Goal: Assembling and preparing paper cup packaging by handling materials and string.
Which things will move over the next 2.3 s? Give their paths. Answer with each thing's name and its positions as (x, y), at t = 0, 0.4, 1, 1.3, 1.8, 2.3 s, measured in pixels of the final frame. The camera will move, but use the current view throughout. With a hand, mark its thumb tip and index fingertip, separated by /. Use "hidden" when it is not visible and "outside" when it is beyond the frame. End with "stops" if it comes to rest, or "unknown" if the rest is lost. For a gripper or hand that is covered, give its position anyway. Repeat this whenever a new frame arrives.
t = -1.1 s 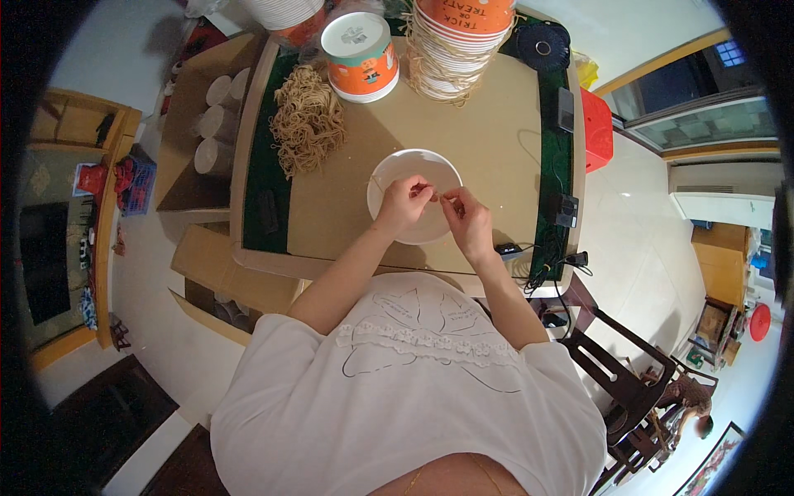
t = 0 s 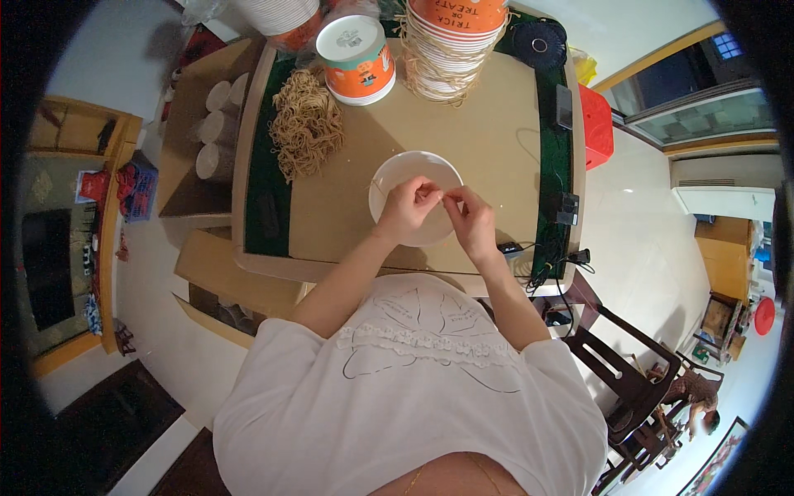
white paper bucket: (416, 198) (415, 195) (427, 211) (428, 218) (425, 195) (408, 231)
tan paper string: (442, 195) (440, 195) (443, 195) (435, 193) (429, 192) (455, 220)
left hand: (435, 194)/(433, 192) (434, 193)/(431, 192) (412, 188)/(413, 189) (407, 187)/(412, 189) (418, 197)/(420, 195) (390, 187)/(386, 181)
right hand: (447, 201)/(450, 197) (446, 202)/(447, 199) (472, 213)/(475, 209) (466, 202)/(471, 187) (421, 209)/(422, 181) (455, 189)/(457, 199)

